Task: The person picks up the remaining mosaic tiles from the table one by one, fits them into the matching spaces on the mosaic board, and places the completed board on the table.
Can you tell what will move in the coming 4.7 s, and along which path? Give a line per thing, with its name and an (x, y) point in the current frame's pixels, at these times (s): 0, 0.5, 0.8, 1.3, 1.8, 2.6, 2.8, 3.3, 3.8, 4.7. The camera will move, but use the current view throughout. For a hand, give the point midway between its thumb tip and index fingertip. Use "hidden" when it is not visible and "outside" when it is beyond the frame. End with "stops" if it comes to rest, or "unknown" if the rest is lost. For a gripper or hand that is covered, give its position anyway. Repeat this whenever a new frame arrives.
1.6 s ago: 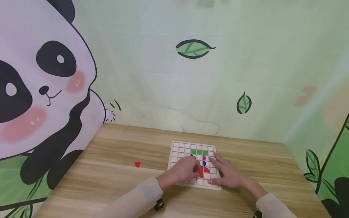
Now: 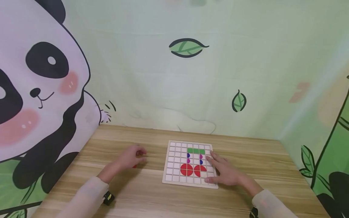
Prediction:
red quarter-circle mosaic tile: (135, 166) (134, 165) (134, 165) (136, 163) (144, 161) (173, 160) (181, 161) (189, 161) (197, 165) (203, 172)
left hand: (147, 153) (137, 157) (136, 159) (136, 159) (143, 157) (171, 156) (179, 156) (188, 157) (195, 160) (199, 166)

